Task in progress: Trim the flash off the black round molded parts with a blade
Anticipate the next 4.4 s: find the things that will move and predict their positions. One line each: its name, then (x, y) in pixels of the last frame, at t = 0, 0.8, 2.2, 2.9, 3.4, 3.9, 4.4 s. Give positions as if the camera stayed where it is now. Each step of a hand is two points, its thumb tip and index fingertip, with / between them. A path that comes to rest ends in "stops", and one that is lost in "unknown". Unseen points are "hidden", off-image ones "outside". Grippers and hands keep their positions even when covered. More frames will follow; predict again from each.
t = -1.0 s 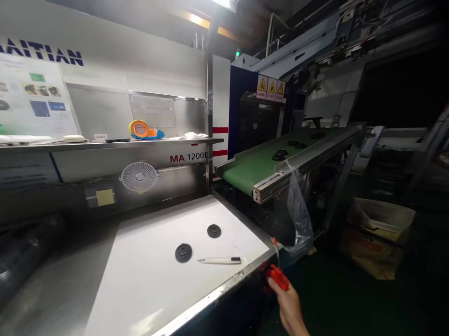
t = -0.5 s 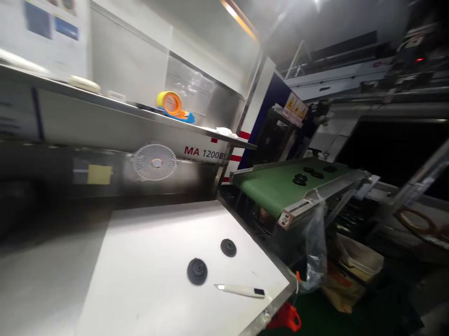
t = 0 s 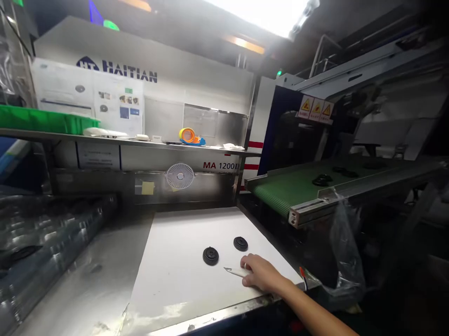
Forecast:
white craft knife: (240, 273) (247, 242) hidden hidden hidden (175, 293) (175, 294)
black round molded part: hidden (207, 264) (171, 265) (171, 267) (168, 273) stops
left hand: (159, 280)/(163, 276) (207, 248)/(210, 251) (168, 248)/(167, 246) (174, 252)/(169, 245) (166, 255)/(168, 249) (166, 259)/(169, 248) (169, 255)/(170, 251)
right hand: (250, 282)/(244, 267) (248, 246)/(243, 240) (181, 273)/(182, 288) (183, 276)/(183, 288) (183, 274)/(183, 285) (180, 283)/(180, 294) (183, 283)/(183, 294)

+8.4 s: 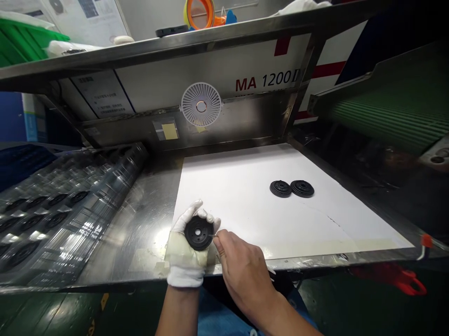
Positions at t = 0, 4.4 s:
white craft knife: (215, 236) (346, 220)
black round molded part: (199, 232) (147, 211)
black round molded part: (281, 189) (292, 185)
left hand: (193, 209)/(197, 203) (289, 187)/(285, 175)
right hand: (219, 241)/(218, 253) (336, 212)/(316, 203)

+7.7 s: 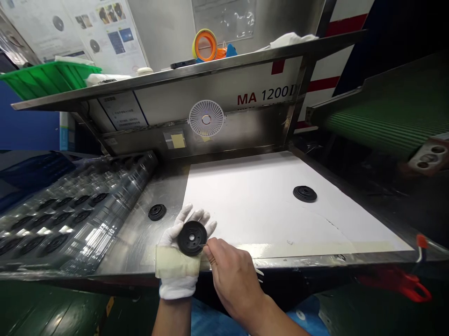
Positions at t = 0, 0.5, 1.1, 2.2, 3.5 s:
white craft knife: (206, 245) (202, 249) (202, 249) (223, 292) (219, 229)
black round molded part: (192, 238) (192, 237) (191, 236) (209, 273) (205, 225)
left hand: (184, 222)/(187, 207) (183, 219)/(184, 207) (182, 219)/(182, 206) (201, 247)/(200, 230) (199, 209)/(201, 201)
right hand: (209, 245)/(211, 257) (207, 249)/(207, 262) (207, 248)/(207, 261) (229, 302)/(226, 311) (221, 229)/(221, 242)

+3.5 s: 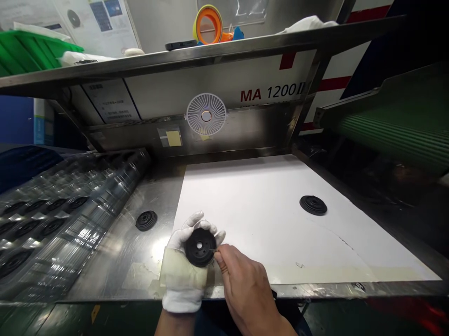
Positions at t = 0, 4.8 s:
black round molded part: (201, 246) (138, 239)
black round molded part: (313, 204) (267, 206)
left hand: (194, 226)/(197, 214) (294, 201)/(293, 196)

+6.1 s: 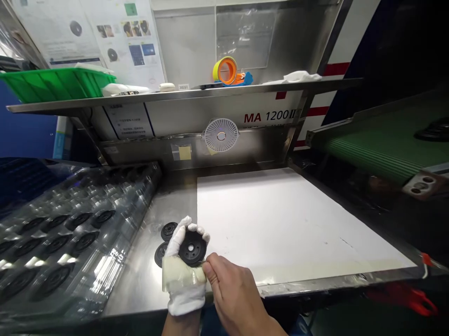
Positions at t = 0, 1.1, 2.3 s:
white craft knife: (204, 262) hidden (241, 258)
black round molded part: (192, 247) (231, 307) (227, 253)
left hand: (185, 227)/(187, 221) (216, 277)/(205, 256) (219, 229)/(220, 224)
right hand: (209, 260)/(212, 276) (256, 326)/outside (244, 259)/(245, 270)

